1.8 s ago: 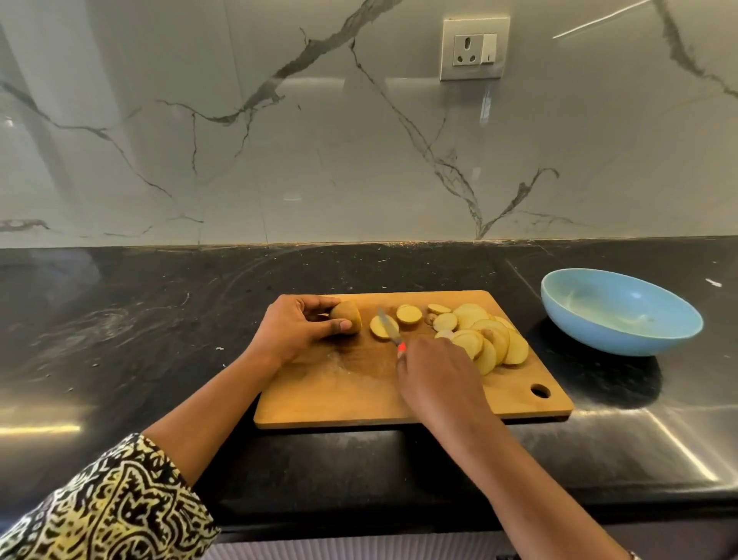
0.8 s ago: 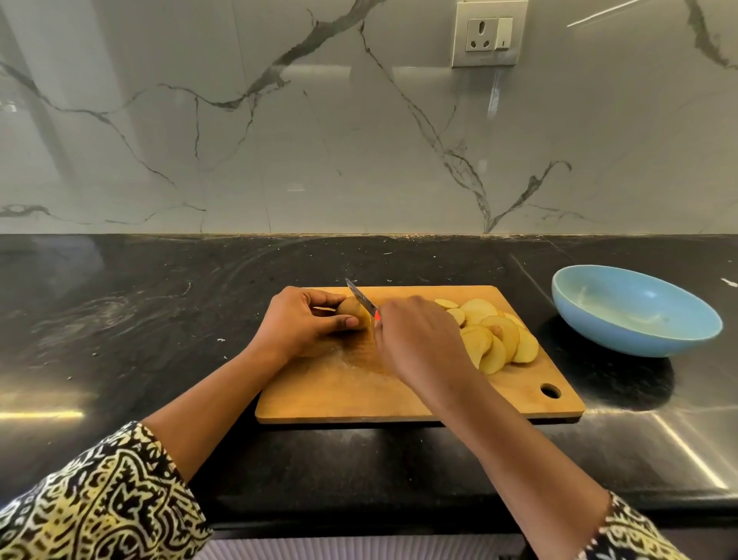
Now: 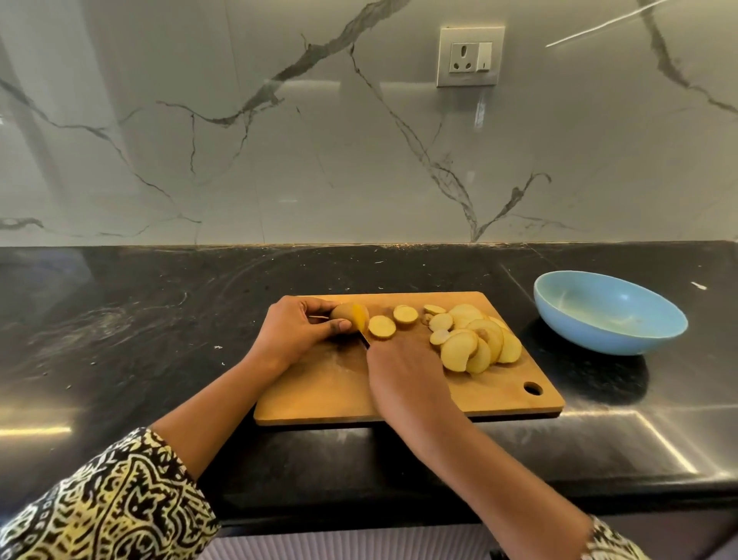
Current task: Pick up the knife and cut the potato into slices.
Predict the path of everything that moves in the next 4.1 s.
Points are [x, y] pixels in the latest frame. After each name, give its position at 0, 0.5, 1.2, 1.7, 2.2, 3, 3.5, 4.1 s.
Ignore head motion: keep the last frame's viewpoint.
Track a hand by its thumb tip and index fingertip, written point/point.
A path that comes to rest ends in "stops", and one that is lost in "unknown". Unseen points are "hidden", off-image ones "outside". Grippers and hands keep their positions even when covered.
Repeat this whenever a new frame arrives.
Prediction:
red-handled knife: [368, 343] [404, 344] [374, 333] [357, 320] [369, 349] [408, 349] [372, 333] [356, 322]
right hand: [368, 368]/[368, 360] [404, 342]/[408, 348] [365, 331]/[366, 319] [357, 342]/[361, 336] [366, 362]/[369, 361] [407, 347]/[407, 356] [361, 330]/[363, 323] [350, 336]/[354, 329]

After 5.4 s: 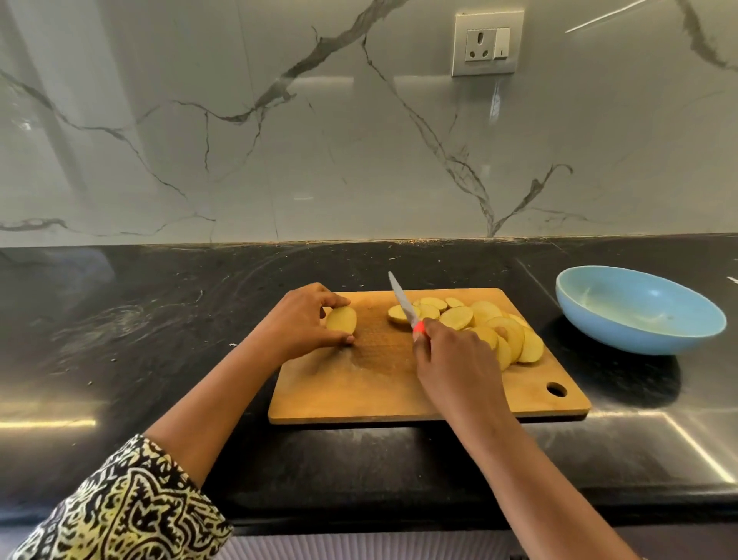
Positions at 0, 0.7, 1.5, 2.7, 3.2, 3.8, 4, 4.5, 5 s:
red-handled knife: [417, 324] [413, 324] [409, 299] [391, 327] [390, 328] [377, 311] [380, 336] [392, 323] [386, 326]
potato piece: [340, 321] [361, 312] stops
left hand: [356, 336]/[350, 296] [364, 324]/[364, 295] [365, 320]/[373, 293] [368, 323]/[360, 294] [366, 320]/[357, 293] stops
right hand: [411, 319]/[413, 308] [413, 327]/[414, 318] [405, 305]/[391, 315] [386, 330]/[382, 294] [385, 332]/[380, 292] [374, 325]/[367, 287] [374, 343]/[365, 312] [392, 338]/[390, 306] [381, 325]/[378, 287]

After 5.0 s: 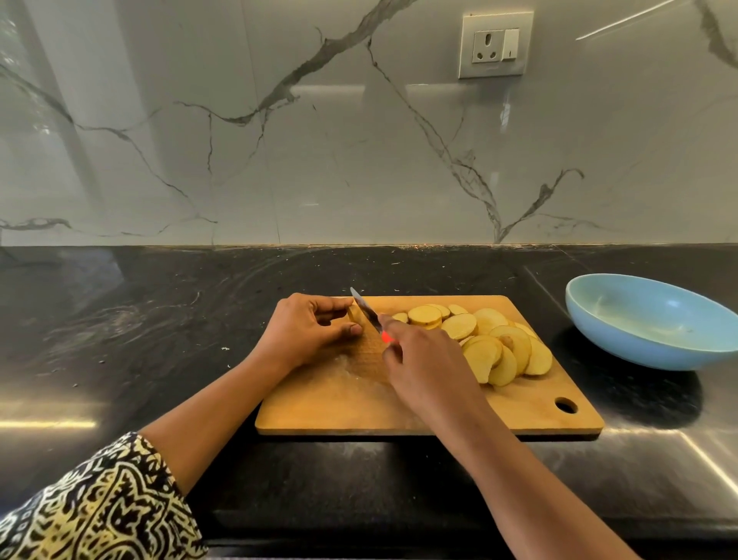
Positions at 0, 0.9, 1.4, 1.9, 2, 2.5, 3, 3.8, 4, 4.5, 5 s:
red-handled knife: [383, 333] [368, 315] [367, 339] [388, 350] [400, 335] [410, 322] [444, 296] [434, 318] [428, 324] [403, 331] [378, 336]
potato piece: [355, 315] [358, 316] [356, 315] [349, 319] [351, 320] [343, 329] [341, 332] [342, 316] [345, 319] [349, 317] [349, 314]
left hand: [359, 326]/[351, 297] [361, 325]/[358, 303] [359, 324]/[352, 301] [351, 324]/[345, 299] [351, 326]/[346, 299] [342, 339]/[348, 306] [341, 327]/[350, 290] [346, 330]/[361, 285] [353, 333]/[354, 294] [354, 333]/[357, 299] [355, 329]/[346, 306]
right hand: [377, 331]/[375, 291] [363, 331]/[361, 297] [364, 349]/[362, 333] [386, 361]/[379, 330] [398, 347]/[394, 317] [404, 322]/[403, 280] [436, 316]/[446, 266] [430, 348]/[433, 294] [424, 351]/[426, 297] [400, 334]/[399, 285] [369, 332]/[372, 289]

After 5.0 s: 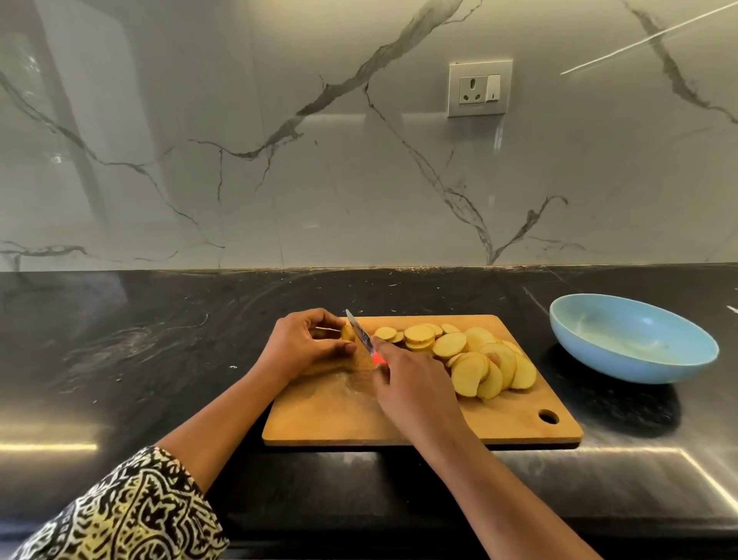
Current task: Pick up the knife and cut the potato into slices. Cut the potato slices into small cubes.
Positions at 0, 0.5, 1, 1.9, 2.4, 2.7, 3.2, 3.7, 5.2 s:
red-handled knife: [375, 353] [404, 344] [538, 305] [517, 323] [440, 319] [386, 334] [386, 350] [390, 370] [388, 358]
potato piece: [348, 334] [331, 345] [329, 346] [329, 346] [332, 348] [334, 349] [354, 360] [355, 356] [354, 354]
left hand: [354, 347]/[346, 326] [330, 357]/[337, 334] [429, 327]/[415, 326] [459, 326]/[443, 310] [359, 343]/[360, 315] [333, 359]/[337, 338] [357, 366]/[351, 347] stops
right hand: [366, 350]/[369, 310] [400, 342]/[402, 304] [542, 310]/[544, 282] [517, 319]/[503, 335] [443, 328]/[438, 329] [380, 335]/[380, 344] [383, 350]/[381, 341] [384, 363]/[377, 330] [385, 349]/[376, 332]

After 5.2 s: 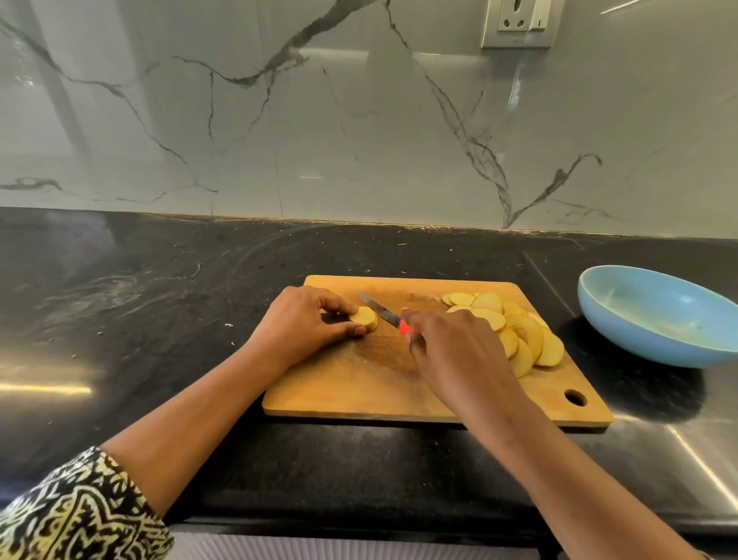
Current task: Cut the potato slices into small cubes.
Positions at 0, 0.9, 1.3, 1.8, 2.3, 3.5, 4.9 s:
red-handled knife: [404, 326] [396, 337] [427, 355] [392, 332] [411, 363] [393, 354] [426, 322]
left hand: [364, 326]/[357, 305] [366, 326]/[356, 307] [362, 328]/[355, 306] [361, 325]/[355, 308] [358, 324]/[352, 309] [359, 326]/[352, 317] [364, 326]/[375, 307]
right hand: [401, 316]/[391, 296] [394, 344]/[380, 313] [431, 343]/[406, 309] [385, 338]/[376, 308] [410, 356]/[390, 316] [388, 354]/[376, 320] [423, 316]/[425, 278]

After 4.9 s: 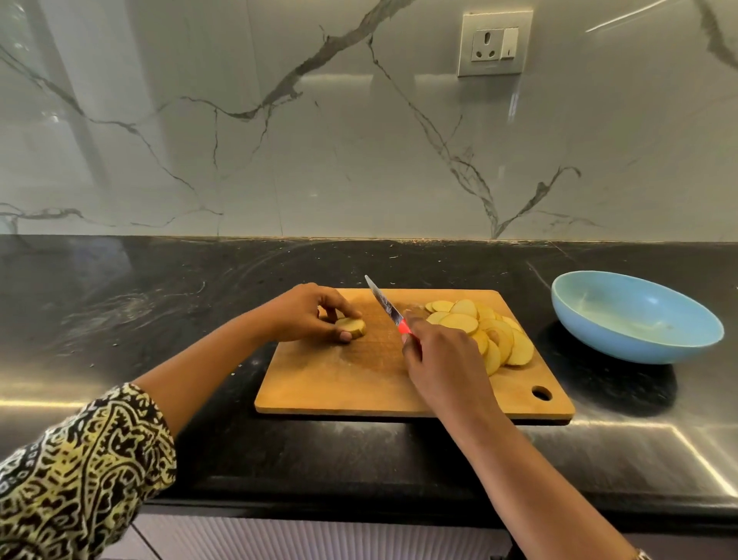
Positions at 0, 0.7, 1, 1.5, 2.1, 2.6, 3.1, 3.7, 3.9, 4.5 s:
red-handled knife: [402, 327] [383, 341] [383, 343] [386, 334] [373, 340] [365, 333] [379, 345] [375, 360] [378, 351] [371, 366]
left hand: [350, 333]/[361, 315] [347, 329]/[343, 310] [351, 328]/[343, 310] [355, 328]/[348, 309] [357, 327]/[350, 307] [355, 327]/[351, 310] [348, 328]/[342, 313] stops
right hand: [399, 321]/[401, 287] [381, 342]/[383, 310] [375, 340]/[379, 306] [380, 332]/[381, 292] [362, 337]/[364, 296] [354, 340]/[354, 316] [368, 340]/[365, 303] [364, 367]/[359, 323] [367, 346]/[363, 306] [361, 363]/[352, 330]

